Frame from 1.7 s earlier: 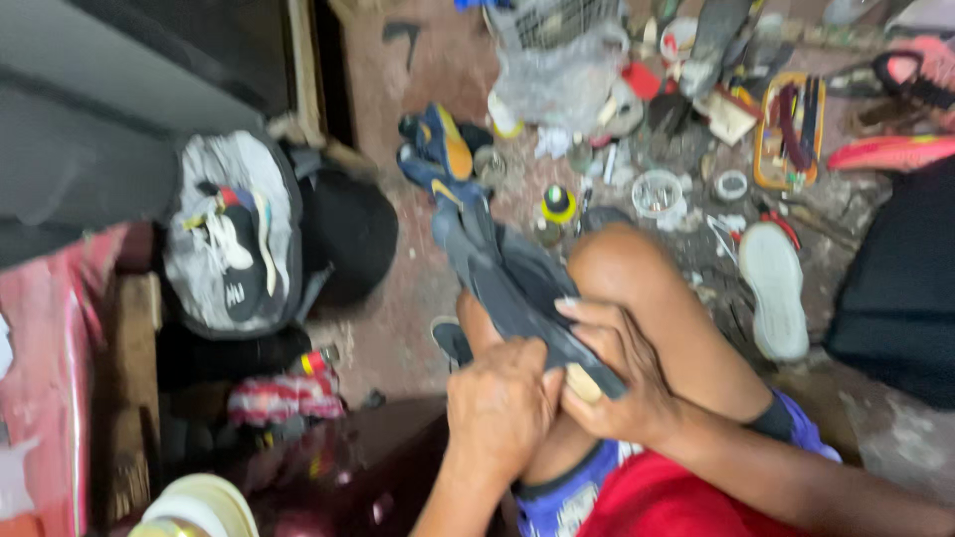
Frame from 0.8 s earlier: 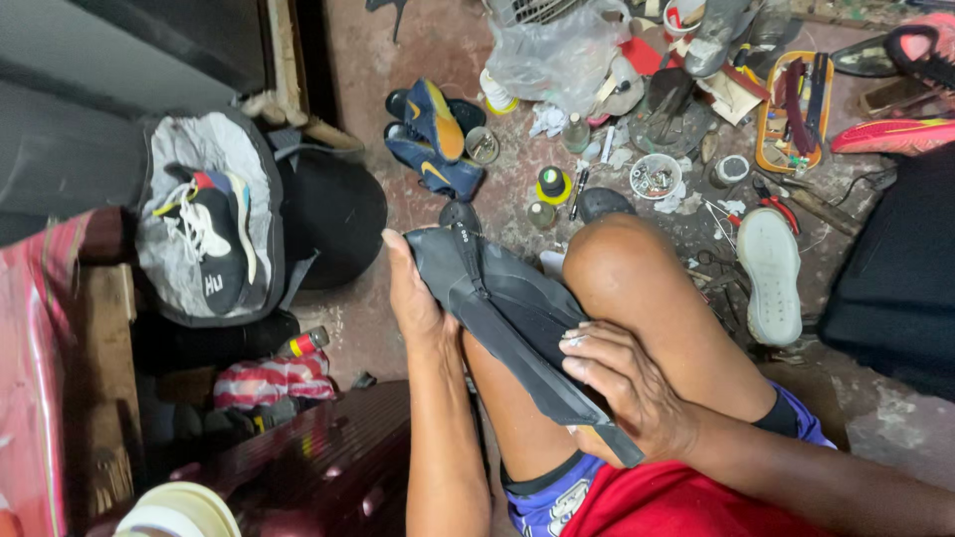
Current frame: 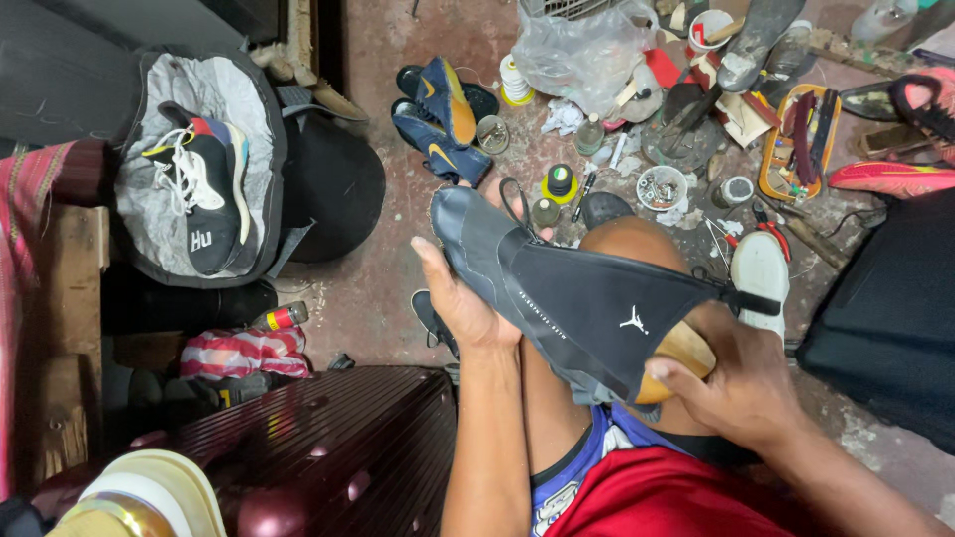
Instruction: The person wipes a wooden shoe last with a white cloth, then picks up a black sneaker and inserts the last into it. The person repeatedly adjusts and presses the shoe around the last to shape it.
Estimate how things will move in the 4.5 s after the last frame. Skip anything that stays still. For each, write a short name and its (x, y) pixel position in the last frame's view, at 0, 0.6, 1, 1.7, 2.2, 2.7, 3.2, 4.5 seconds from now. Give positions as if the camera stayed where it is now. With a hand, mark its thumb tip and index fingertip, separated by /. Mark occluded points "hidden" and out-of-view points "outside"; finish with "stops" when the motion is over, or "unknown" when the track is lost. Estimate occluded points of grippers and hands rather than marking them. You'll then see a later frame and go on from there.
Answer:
black and gray sneaker: (567, 303) (574, 307) (569, 294) (569, 262) (553, 278) (547, 292) (557, 306) (557, 305)
wooden shoe last: (679, 359) (658, 378) (657, 347) (635, 333) (596, 313) (589, 334) (600, 345) (595, 345)
left hand: (413, 243)/(467, 186) (474, 220)/(493, 187) (441, 219)/(499, 193) (611, 389)/(587, 399) (577, 385)/(572, 416) (595, 392)/(572, 427) (599, 400)/(583, 434) (571, 418)/(571, 457)
right hand: (651, 359)/(679, 329) (640, 383)/(657, 355) (641, 353)/(636, 323) (644, 314)/(622, 297) (628, 359)/(674, 293) (619, 370)/(604, 319) (615, 386)/(629, 322) (634, 374)/(626, 378)

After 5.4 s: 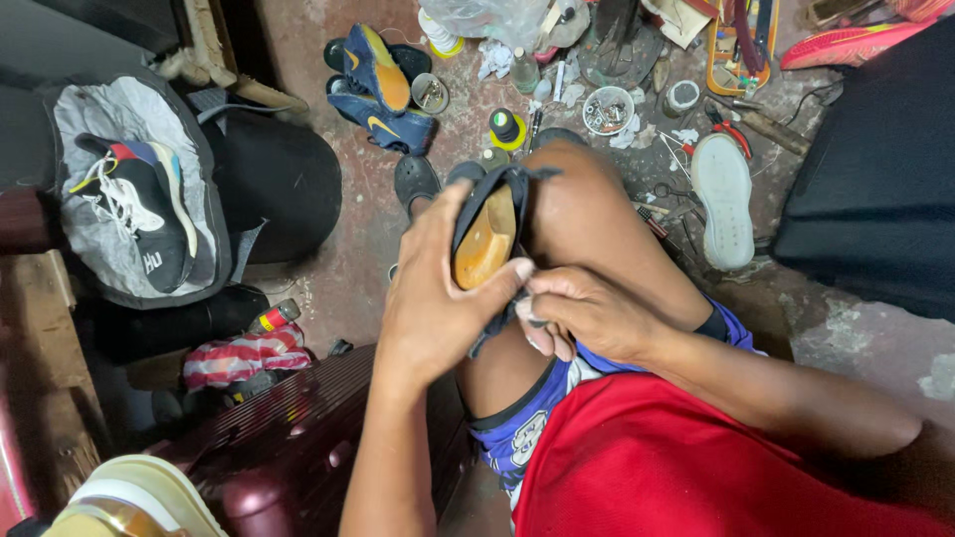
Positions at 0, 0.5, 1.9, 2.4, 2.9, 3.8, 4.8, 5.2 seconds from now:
black and gray sneaker: (495, 216) (515, 271) (467, 231) (481, 236) (475, 244) (495, 215) (493, 220) (490, 229)
wooden shoe last: (485, 242) (499, 313) (461, 318) (484, 313) (489, 318) (453, 280) (443, 289) (449, 304)
left hand: (521, 272)/(447, 181) (512, 322)/(440, 267) (449, 313)/(390, 267) (484, 297)/(427, 244) (460, 278)/(425, 265) (535, 294)/(499, 317) (490, 304)/(469, 332) (495, 351)/(469, 355)
right hand: (526, 311)/(538, 338) (549, 351)/(587, 345) (549, 352)/(549, 370) (544, 370)/(550, 391) (551, 379)/(561, 373) (527, 354)/(524, 352) (551, 261)/(523, 286) (554, 256)/(517, 285)

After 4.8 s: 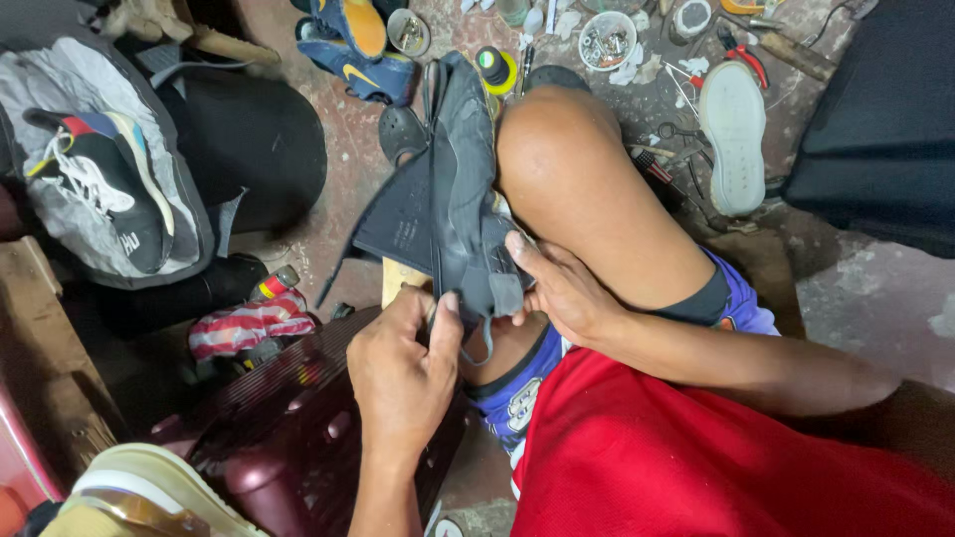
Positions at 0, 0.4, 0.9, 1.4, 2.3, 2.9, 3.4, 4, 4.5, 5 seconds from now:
black and gray sneaker: (452, 201) (453, 208) (454, 213) (464, 204) (452, 245) (515, 287) (549, 272) (516, 310) (533, 299) (523, 323)
wooden shoe last: (403, 280) (415, 290) (418, 298) (430, 287) (466, 319) (495, 317) (561, 349) hidden hidden hidden
left hand: (449, 298)/(429, 327) (452, 351)/(426, 356) (476, 353)/(454, 363) (406, 352)/(400, 345) (457, 331)/(423, 318) (522, 351)/(514, 267) (521, 372)/(574, 303) (584, 378)/(589, 310) (630, 368)/(617, 306) (622, 386)/(616, 304)
right hand: (520, 241)/(493, 266) (523, 235)/(486, 265) (521, 245)/(494, 274) (537, 241)/(502, 268) (539, 383)/(561, 375) (549, 334)/(559, 338) (598, 352)/(611, 335) (605, 377)/(616, 342) (622, 366)/(623, 351) (630, 381)/(639, 348)

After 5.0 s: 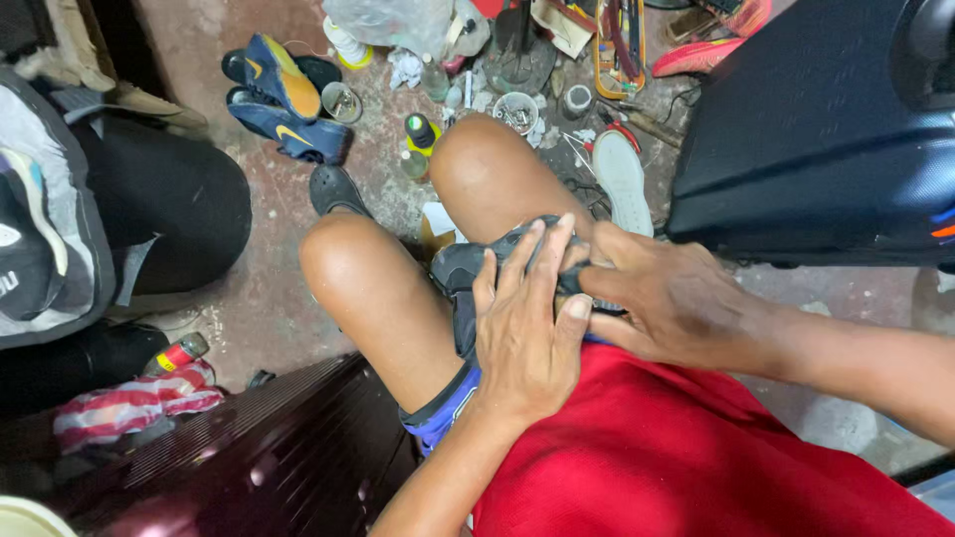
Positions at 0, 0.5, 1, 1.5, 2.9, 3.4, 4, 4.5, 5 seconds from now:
black and gray sneaker: (485, 265) (497, 263) (544, 258) (550, 291) (500, 336) (515, 314) (549, 324) (538, 309) (540, 322)
wooden shoe last: hidden hidden (569, 319) (612, 320) hidden (587, 400) (596, 397) (603, 394) (608, 398)
left hand: (585, 291)/(568, 222) (588, 273)/(584, 233) (621, 359)/(553, 265) (448, 311)/(433, 293) (332, 268)/(412, 241) (384, 225)/(418, 222) (426, 237)/(474, 245) (460, 245)/(483, 222) (433, 271)/(472, 242)
right hand: (588, 317)/(591, 285) (591, 314)/(593, 307) (603, 308)/(625, 294) (661, 254)/(684, 272) (494, 259)/(483, 256) (484, 226)/(517, 227) (535, 235)/(566, 244) (544, 303)/(525, 239) (546, 305)/(535, 275)

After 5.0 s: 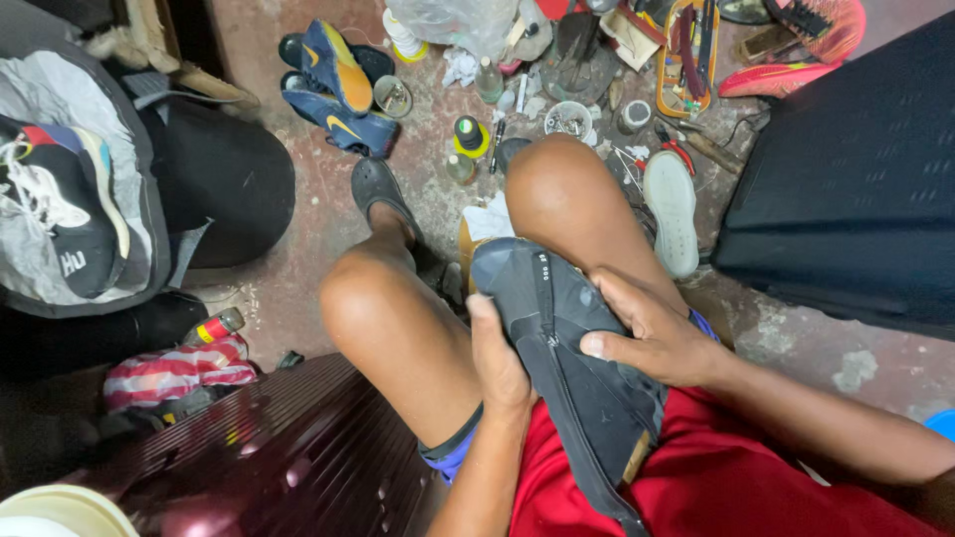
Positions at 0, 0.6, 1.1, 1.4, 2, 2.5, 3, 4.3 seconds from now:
black and gray sneaker: (575, 362) (527, 291) (516, 255) (506, 256) (480, 257) (472, 279) (483, 273) (521, 252)
wooden shoe last: (637, 455) (583, 375) (589, 273) (570, 293) (537, 317) (518, 335) (537, 318) (595, 280)
left hand: (472, 294)/(513, 268) (489, 303)/(532, 280) (491, 311)/(496, 274) (532, 364)/(448, 354) (540, 368)/(551, 398) (556, 380)/(543, 406) (566, 378)/(556, 399) (626, 350)/(609, 380)
right hand: (584, 346)/(575, 312) (588, 328)/(578, 256) (599, 271)/(604, 254) (570, 291)/(562, 295) (562, 358)/(587, 307) (535, 370)/(537, 332) (557, 352)/(561, 289) (597, 305)/(629, 273)

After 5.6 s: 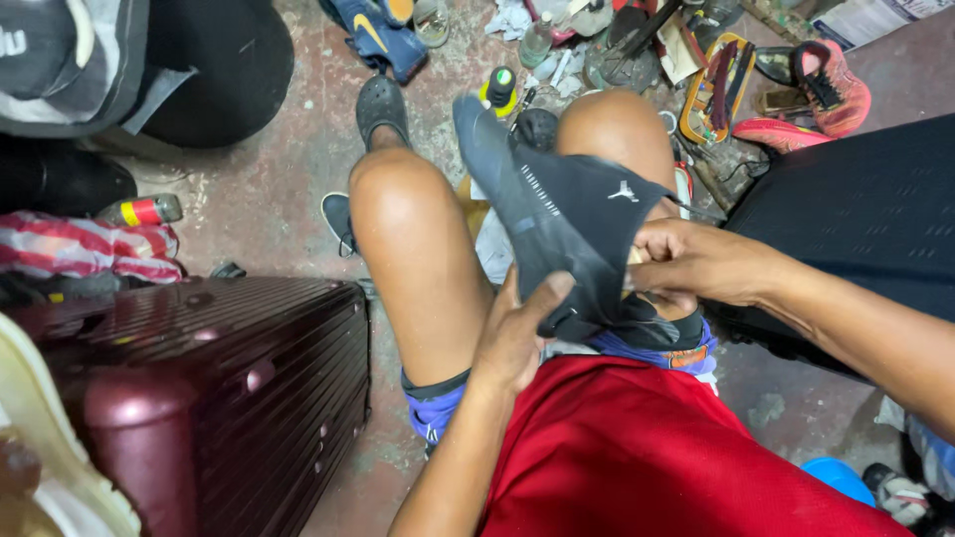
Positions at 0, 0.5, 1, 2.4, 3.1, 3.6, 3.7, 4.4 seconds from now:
black and gray sneaker: (564, 216) (551, 200) (543, 209) (521, 188) (647, 232) (609, 244) (610, 263) (616, 283)
wooden shoe last: (634, 272) (629, 261) (621, 268) (551, 245) (640, 274) (601, 286) (598, 291) (575, 342)
left hand: (557, 271)/(549, 235) (570, 273)/(553, 235) (527, 257)/(555, 239) (564, 328)/(525, 348) (640, 325)/(634, 163) (607, 319)/(617, 191) (607, 305)/(628, 197) (568, 307)/(567, 277)
right hand: (628, 277)/(632, 282) (612, 292)/(624, 286) (597, 302)/(632, 285) (648, 285)/(681, 279) (703, 277)/(721, 270) (620, 311)/(646, 303) (604, 337)/(634, 326) (682, 311)/(583, 189)

